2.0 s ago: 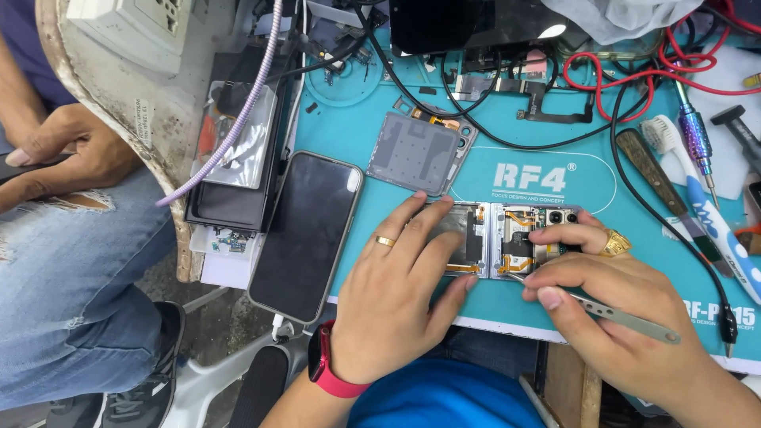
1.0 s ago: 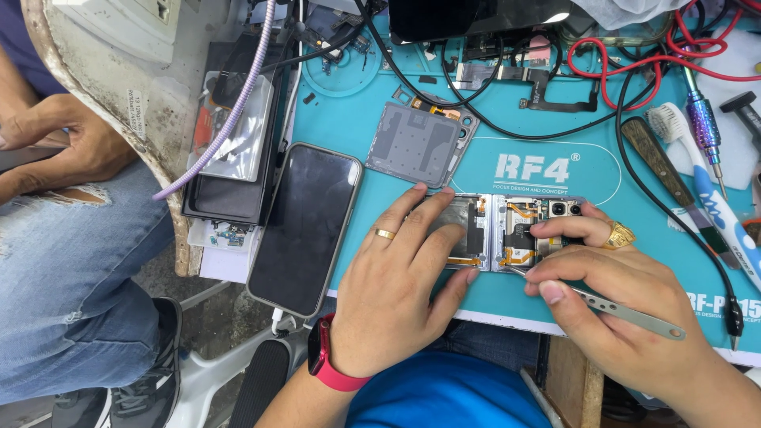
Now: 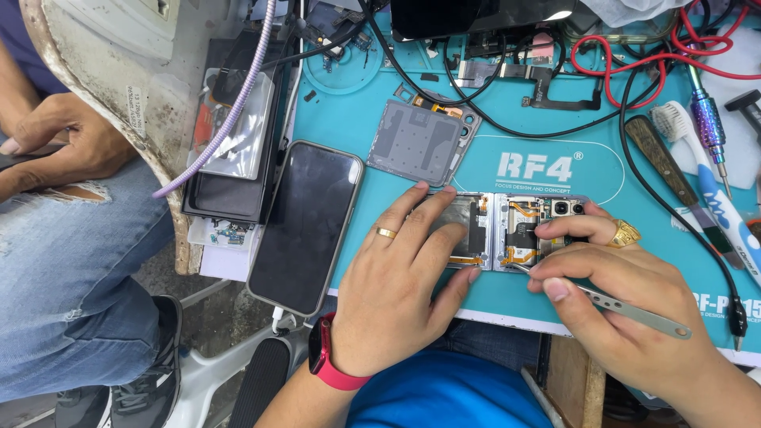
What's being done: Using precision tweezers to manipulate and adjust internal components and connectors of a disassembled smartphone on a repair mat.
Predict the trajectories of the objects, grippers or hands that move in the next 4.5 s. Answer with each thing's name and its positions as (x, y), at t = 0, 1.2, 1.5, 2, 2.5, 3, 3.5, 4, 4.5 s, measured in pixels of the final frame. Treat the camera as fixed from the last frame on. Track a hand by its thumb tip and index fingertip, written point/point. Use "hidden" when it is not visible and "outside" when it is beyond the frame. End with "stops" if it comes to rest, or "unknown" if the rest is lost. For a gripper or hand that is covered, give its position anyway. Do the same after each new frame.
right hand: (552, 278)/(534, 286) (548, 279)/(532, 285) (549, 280)/(532, 283) (551, 277)/(538, 282) (550, 282)/(534, 288) (551, 280)/(536, 286) (550, 287)/(540, 273) (555, 290)/(552, 286) (551, 299)/(554, 295)

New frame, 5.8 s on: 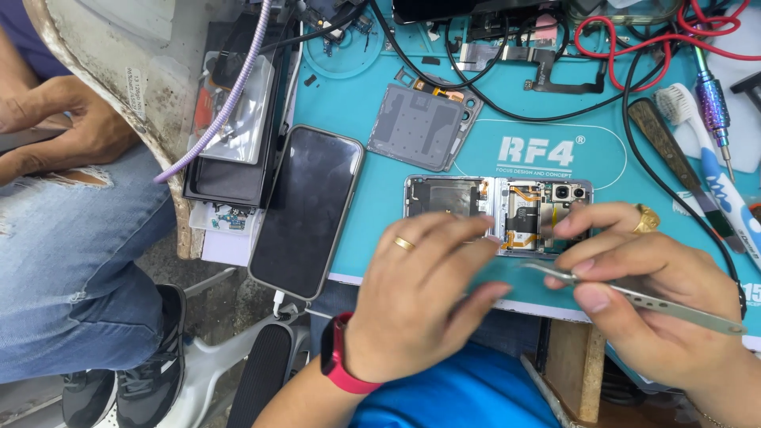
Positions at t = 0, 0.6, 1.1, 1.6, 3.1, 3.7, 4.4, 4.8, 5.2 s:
metal precision tweezers: (636, 298) (619, 284) (602, 283) stops
left hand: (507, 285)/(495, 245) (538, 421)/(530, 406) (438, 227)/(452, 216) (398, 221)/(411, 194) (414, 221)/(421, 194) (420, 221)/(422, 193) stops
right hand: (583, 288)/(581, 273) (569, 267)/(572, 265) (551, 271)/(551, 272) stops

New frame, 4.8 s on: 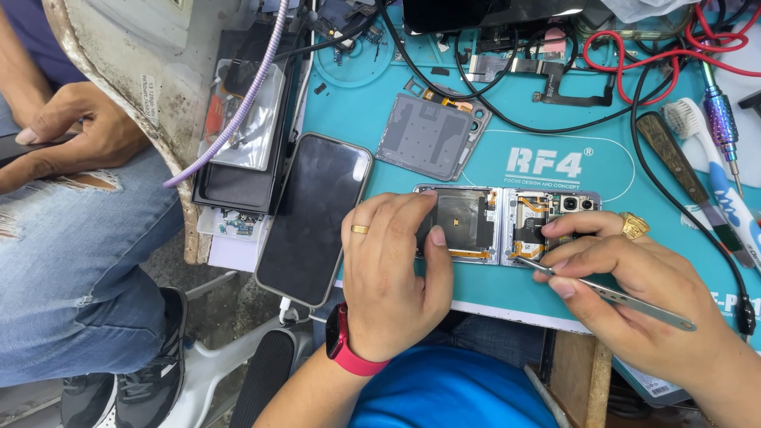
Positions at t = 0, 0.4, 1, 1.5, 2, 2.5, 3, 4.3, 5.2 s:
metal precision tweezers: (608, 292) (609, 293) (605, 291) (641, 290) (615, 297) (620, 302) (630, 303) (621, 292) (616, 298)
left hand: (431, 231)/(434, 203) (431, 231)/(434, 203) (424, 236)/(443, 209) (503, 350)/(482, 349) (422, 244)/(452, 219) (421, 250)/(454, 221) (418, 248)/(448, 218) (427, 246)/(451, 220) (430, 246)/(450, 221)
right hand: (558, 281)/(557, 278) (561, 281)/(560, 278) (559, 282)/(554, 277) (579, 276)/(584, 265) (564, 279)/(556, 286) (568, 284)/(565, 289) (566, 277)/(561, 285) (565, 273)/(559, 286) (563, 279)/(558, 289)

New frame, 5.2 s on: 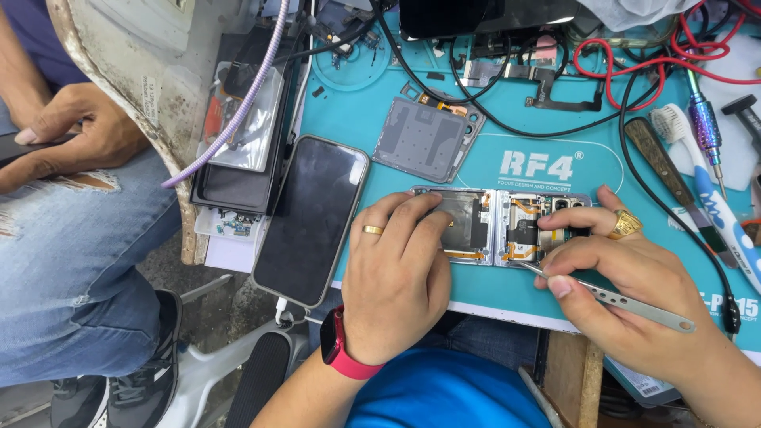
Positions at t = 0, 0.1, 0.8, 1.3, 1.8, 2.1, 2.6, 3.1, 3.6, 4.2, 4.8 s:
metal precision tweezers: (606, 296) (605, 294) (604, 294) (600, 291) (598, 290) (598, 293) (599, 295) (599, 294) (662, 330) (701, 266) (695, 257)
left hand: (426, 246)/(446, 221) (426, 246)/(446, 221) (425, 245)/(447, 222) (426, 245)/(447, 223) (427, 244)/(446, 221) (427, 245)/(447, 221) (428, 244)/(447, 222) (428, 246)/(446, 220) (492, 297)/(496, 262) (483, 283)/(499, 246) (492, 277)/(478, 229)
right hand: (555, 278)/(550, 288) (552, 277)/(547, 287) (551, 277)/(546, 287) (550, 276)/(541, 280) (551, 277)/(541, 278) (549, 278)/(540, 282) (550, 278)/(540, 285) (550, 278)/(542, 286) (608, 321)/(595, 310) (639, 242)/(618, 248) (640, 232)/(620, 227)

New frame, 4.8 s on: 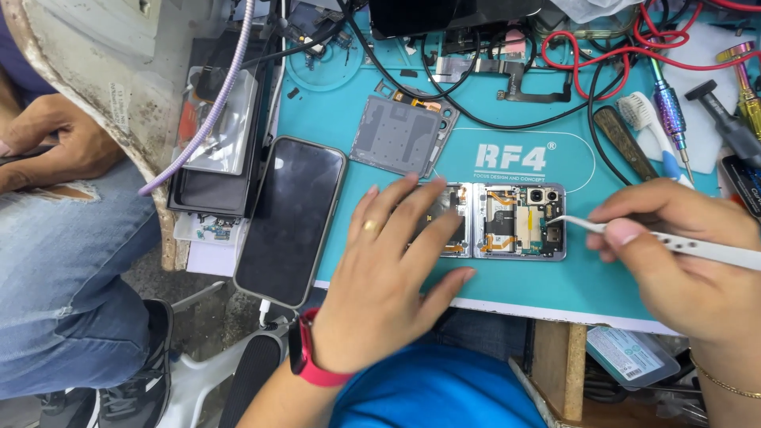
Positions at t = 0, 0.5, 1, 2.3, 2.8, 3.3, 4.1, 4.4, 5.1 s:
metal precision tweezers: (666, 240) (645, 223) (635, 217) (625, 246) (622, 249) (615, 255) stops
left hand: (470, 269)/(455, 222) (500, 267)/(490, 183) (466, 259)/(465, 211) (471, 256)/(463, 197) stops
right hand: (613, 219)/(595, 215) (599, 214)/(591, 199) (579, 232)/(578, 218) (576, 259)/(566, 249) (573, 260)/(561, 251) (571, 264)/(557, 251) stops

